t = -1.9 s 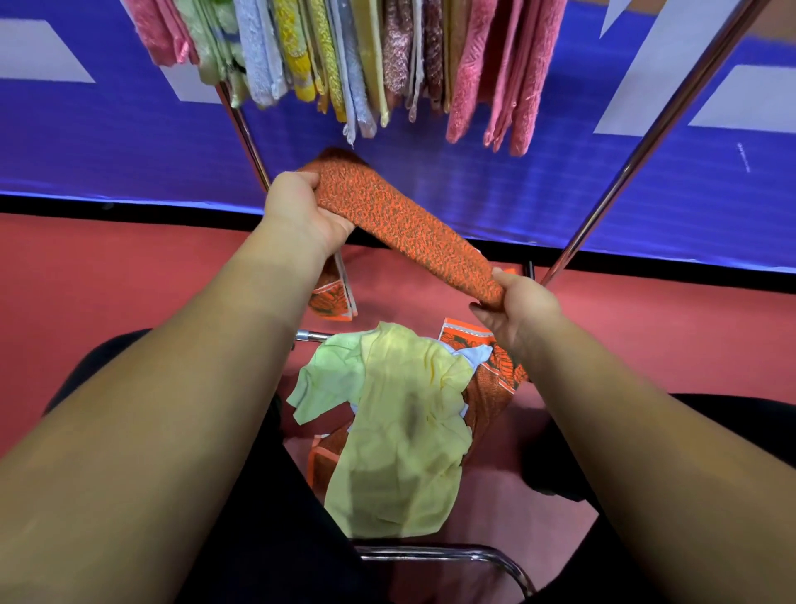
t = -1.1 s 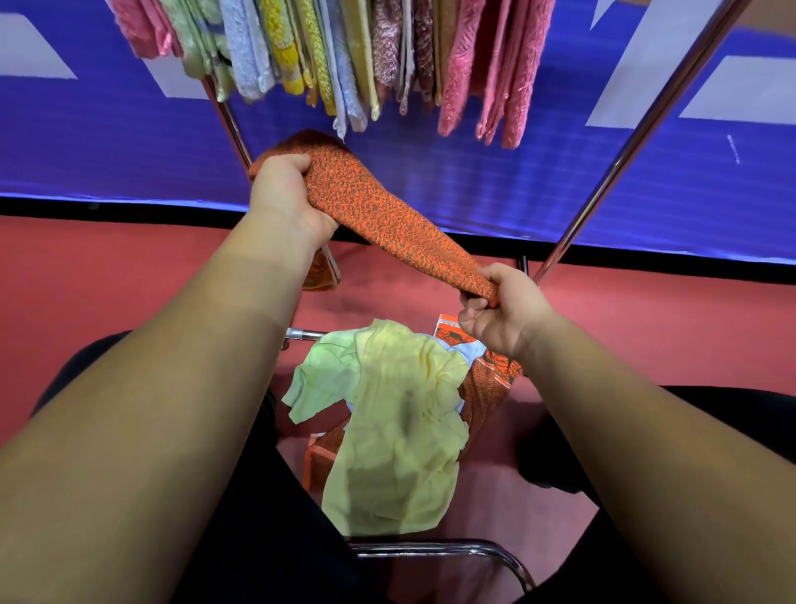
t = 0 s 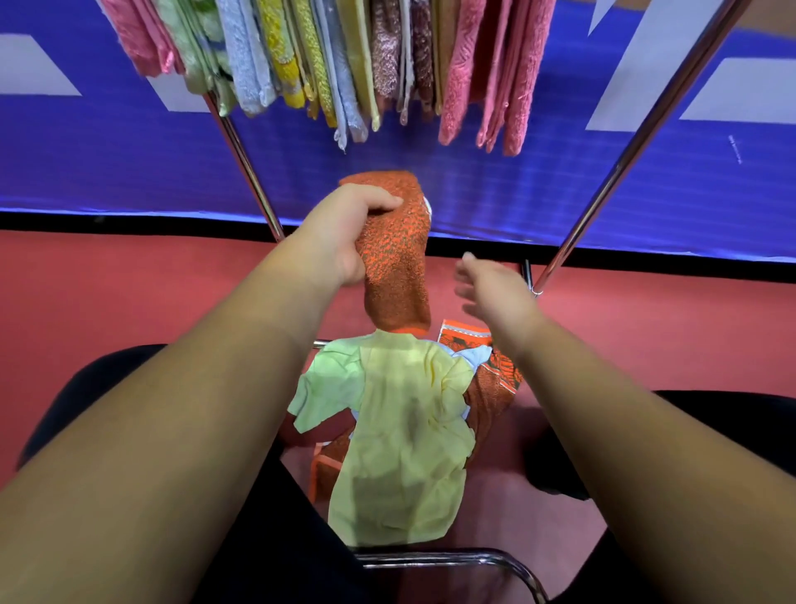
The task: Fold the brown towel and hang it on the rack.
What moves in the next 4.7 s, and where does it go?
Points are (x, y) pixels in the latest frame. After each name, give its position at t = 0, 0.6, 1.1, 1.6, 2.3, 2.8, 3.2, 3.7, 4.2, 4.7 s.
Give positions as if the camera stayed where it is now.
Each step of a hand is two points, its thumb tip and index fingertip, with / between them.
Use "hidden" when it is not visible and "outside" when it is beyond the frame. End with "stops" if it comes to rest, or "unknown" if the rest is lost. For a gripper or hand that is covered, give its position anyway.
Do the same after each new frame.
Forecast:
orange-brown patterned towel: (396, 237) (414, 259) (454, 265) (466, 248) (507, 57) hidden hidden hidden outside outside
left hand: (401, 212)/(408, 210) (435, 228)/(448, 239) (450, 310)/(438, 288) (450, 277)/(449, 253) (413, 127)/(419, 47) unknown
right hand: (464, 260)/(451, 276) (460, 246)/(456, 227) (450, 228)/(471, 271) (473, 220)/(484, 260) (572, 89)/(541, 6) unknown

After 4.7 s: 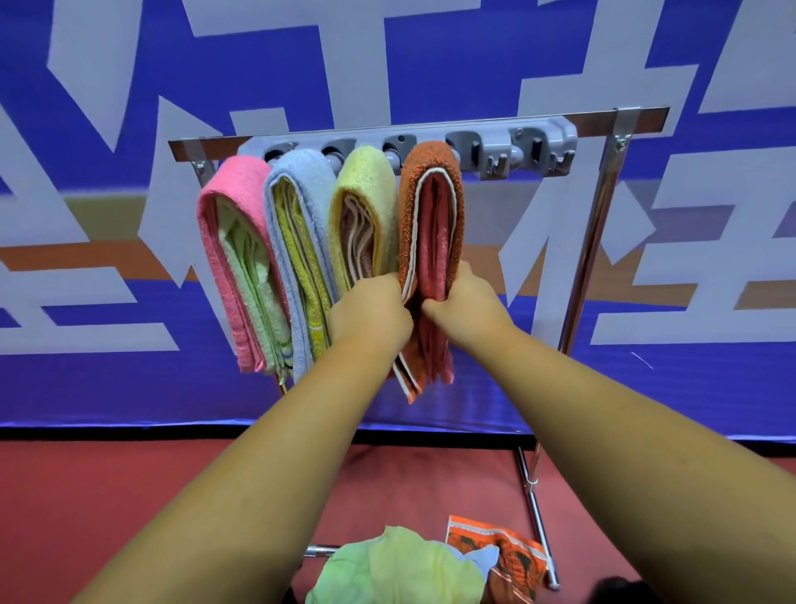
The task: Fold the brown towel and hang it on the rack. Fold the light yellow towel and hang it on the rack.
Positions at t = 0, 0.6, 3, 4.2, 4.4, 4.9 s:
orange-brown patterned towel: (410, 230) (411, 234) hidden (484, 298) stops
light yellow towel: (417, 568) (417, 568) outside (408, 550) (405, 549) (399, 577)
left hand: (398, 304)/(398, 294) (428, 341)/(410, 340) outside (401, 495)/(394, 492) (407, 456)/(407, 455) (421, 485)/(426, 486)
right hand: (427, 302)/(440, 280) (450, 313)/(461, 299) outside (433, 484)/(427, 491) (435, 487)/(433, 499) (426, 508)/(434, 502)

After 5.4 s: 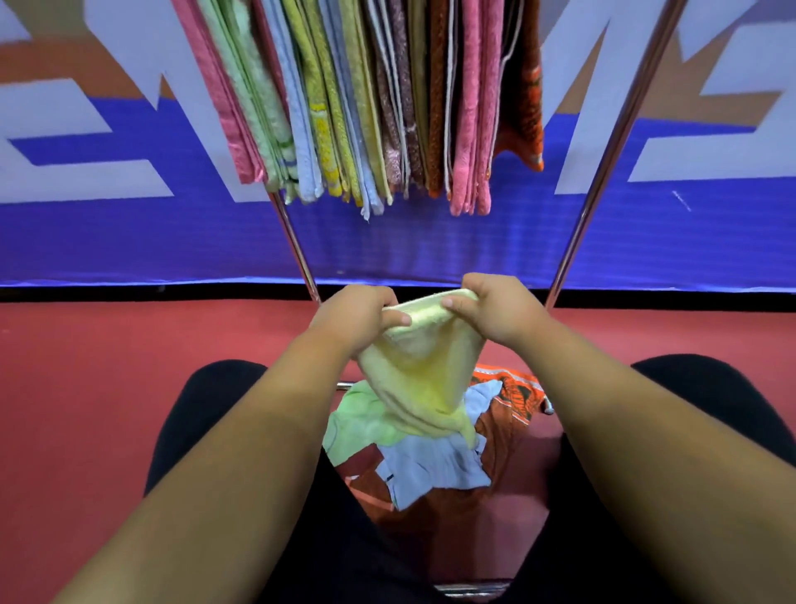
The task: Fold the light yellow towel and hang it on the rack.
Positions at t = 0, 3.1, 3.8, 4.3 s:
light yellow towel: (423, 361) (450, 151) (431, 42) (504, 49)

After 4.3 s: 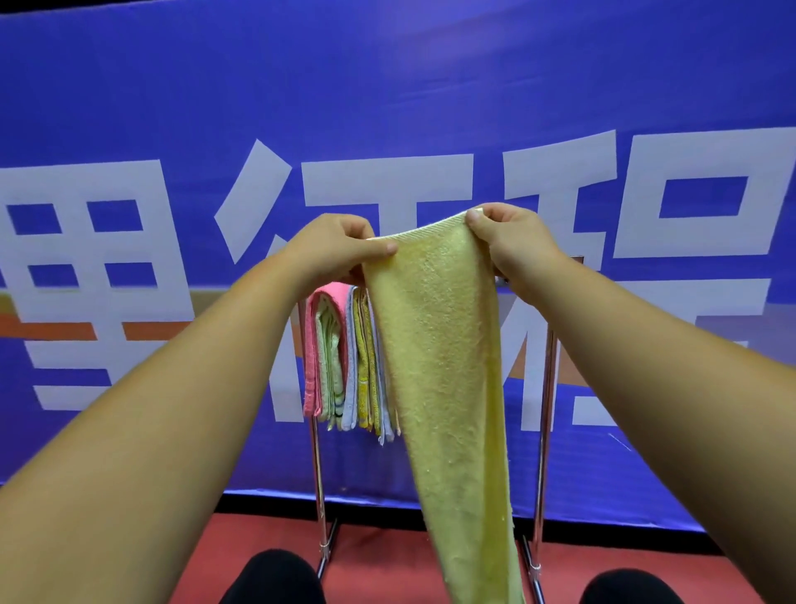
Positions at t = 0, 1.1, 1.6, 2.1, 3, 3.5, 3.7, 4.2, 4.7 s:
light yellow towel: (448, 399) (415, 418) (429, 435) (421, 441) (423, 429) (428, 423) (435, 418) (415, 396) (405, 413)
left hand: (398, 247)/(377, 257) (370, 236)/(357, 251) (390, 265)/(382, 275) (411, 259)/(416, 261) (425, 244)/(402, 256) (426, 258)/(425, 268) (431, 241)/(430, 249) (409, 220)/(408, 230) (388, 287)/(390, 314)
right hand: (472, 209)/(461, 225) (452, 231)/(457, 248) (438, 263)/(445, 263) (424, 256)/(425, 272) (436, 243)/(421, 253) (445, 228)/(435, 235) (451, 219)/(439, 233) (397, 340)/(390, 340) (407, 313)/(397, 325)

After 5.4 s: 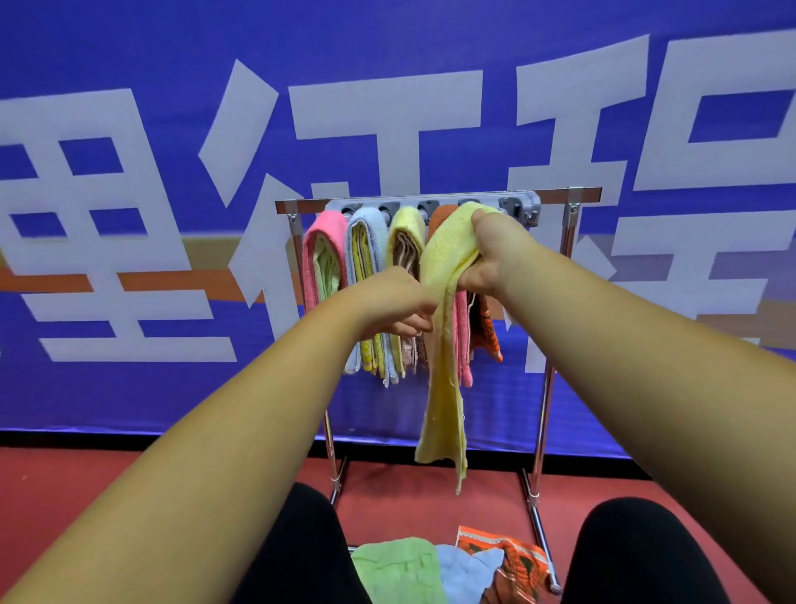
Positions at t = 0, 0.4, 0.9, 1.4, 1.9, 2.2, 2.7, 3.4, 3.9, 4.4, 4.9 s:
light yellow towel: (445, 280) (455, 290) (450, 291) (449, 279) (440, 272) (433, 330) (475, 235) (532, 284) (501, 291) stops
left hand: (430, 311)/(430, 315) (454, 343)/(435, 356) (481, 314)/(434, 333) (431, 304)/(422, 283) (414, 235)/(424, 230) (430, 223)/(433, 210) (443, 259)/(440, 249) (499, 201)/(493, 199) (470, 209)/(471, 191) (464, 206)/(471, 184) (479, 234)/(473, 215)
right hand: (468, 224)/(448, 230) (481, 229)/(473, 240) (477, 245)/(475, 241) (497, 245)/(496, 230) (440, 291)/(462, 339) (447, 263)/(464, 270) (513, 221)/(503, 230) (549, 206)/(544, 221) (523, 220)/(515, 218) (524, 219)/(515, 217) (522, 241)/(521, 242)

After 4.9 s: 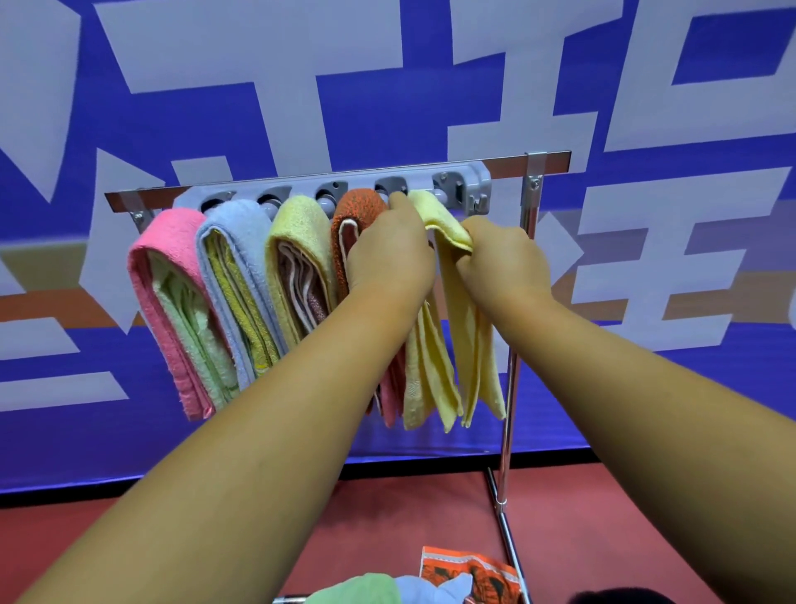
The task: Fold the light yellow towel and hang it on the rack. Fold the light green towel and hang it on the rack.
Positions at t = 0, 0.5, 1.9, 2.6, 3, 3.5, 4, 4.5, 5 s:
light yellow towel: (450, 305) (431, 290) (432, 389) stops
light green towel: (358, 590) (358, 590) (358, 590) (358, 590) (358, 590) (355, 599) (388, 572) (403, 503) (369, 582)
left hand: (406, 233)/(396, 205) (420, 342)/(410, 328) (410, 474)/(409, 476) outside unknown
right hand: (467, 239)/(466, 240) (442, 329)/(444, 338) (440, 443)/(442, 422) outside outside outside (400, 520)/(397, 531) (401, 462)/(406, 468) (382, 510)/(382, 498)

